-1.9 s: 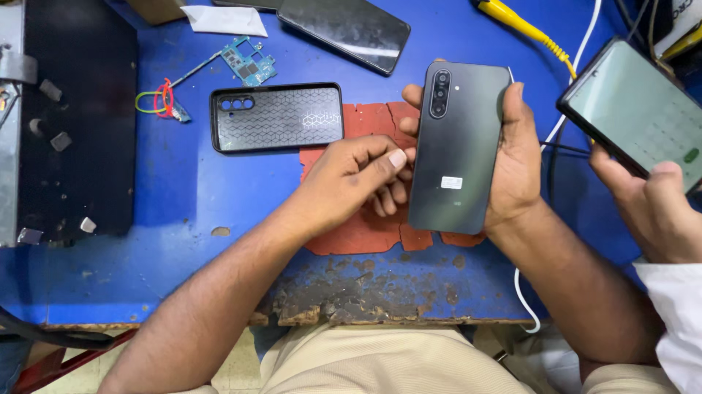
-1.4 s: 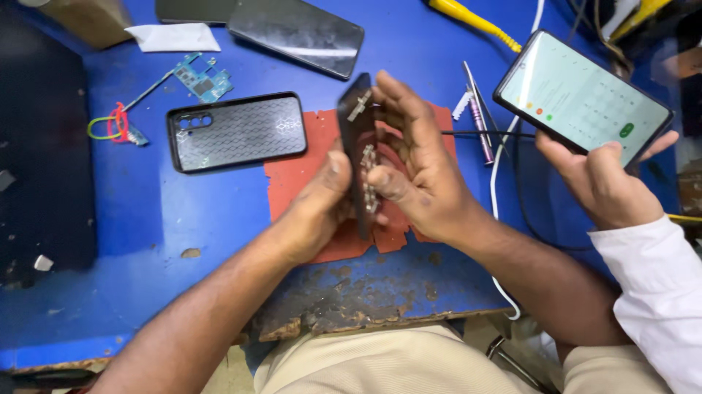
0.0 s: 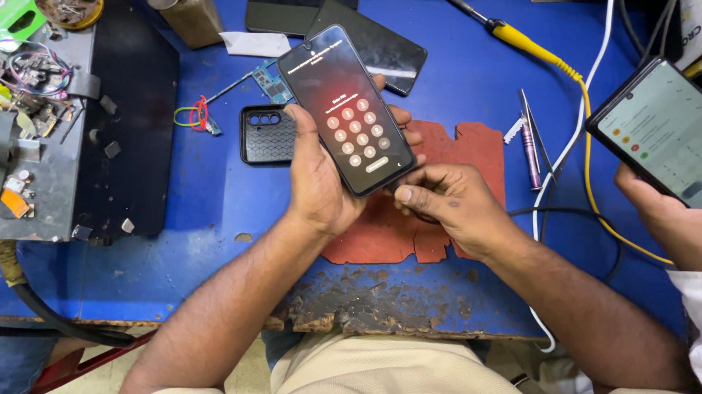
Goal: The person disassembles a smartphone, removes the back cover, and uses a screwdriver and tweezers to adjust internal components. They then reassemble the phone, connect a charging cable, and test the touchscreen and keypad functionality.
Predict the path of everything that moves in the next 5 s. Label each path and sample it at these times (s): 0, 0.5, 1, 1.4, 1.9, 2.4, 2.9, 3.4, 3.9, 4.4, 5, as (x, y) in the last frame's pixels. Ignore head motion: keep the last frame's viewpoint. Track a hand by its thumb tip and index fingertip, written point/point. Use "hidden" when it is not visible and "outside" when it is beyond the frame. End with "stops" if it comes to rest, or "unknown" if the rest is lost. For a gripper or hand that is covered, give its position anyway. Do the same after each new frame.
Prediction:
dark green smartphone: (347, 111) (340, 108) (345, 108) (352, 104) (359, 108) (355, 106) (362, 110) (366, 110) (366, 111) (366, 111) (379, 114)
left hand: (279, 108)/(375, 79) (276, 113)/(371, 81) (285, 118)/(377, 83) (294, 106)/(384, 79) (305, 107)/(395, 97) (301, 105)/(391, 96) (307, 109)/(393, 95) (312, 109)/(397, 97) (314, 108)/(397, 96) (315, 108)/(400, 101) (324, 109)/(403, 100)
right hand: (402, 191)/(396, 194) (400, 197)/(391, 194) (401, 193)/(394, 193) (435, 163)/(434, 157) (445, 180)/(422, 167) (444, 186)/(415, 173) (446, 182)/(423, 170) (446, 184)/(424, 171) (443, 187)/(420, 172) (442, 189)/(417, 171) (455, 178)/(427, 158)

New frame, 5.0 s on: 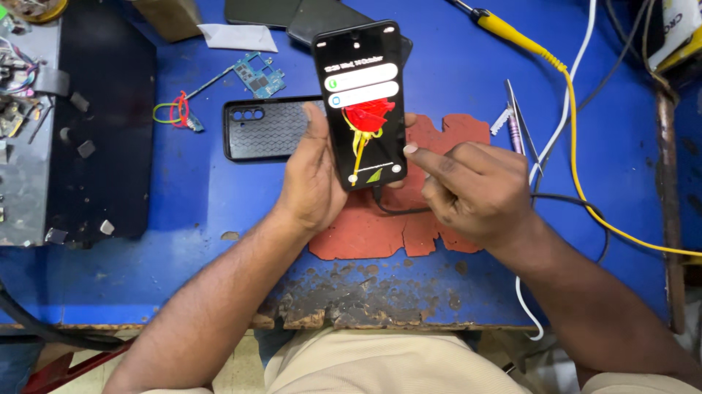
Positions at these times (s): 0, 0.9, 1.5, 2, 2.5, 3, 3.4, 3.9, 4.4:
dark green smartphone: (361, 105) (364, 105) (363, 106) (362, 105) (365, 106) (374, 100) (394, 110) stops
left hand: (303, 101)/(385, 91) (306, 105)/(386, 95) (306, 106)/(386, 95) (302, 104)/(386, 93) (303, 102)/(388, 93) (322, 116)/(396, 93) (335, 108)/(365, 84) (329, 102)/(364, 76) (329, 101)/(365, 74)
right hand: (440, 169)/(411, 150) (438, 174)/(405, 157) (437, 174)/(405, 157) (437, 173)/(404, 155) (439, 172)/(408, 154) (411, 160)/(398, 136) (440, 147)/(422, 130) (459, 129)/(424, 131) (455, 128)/(423, 130)

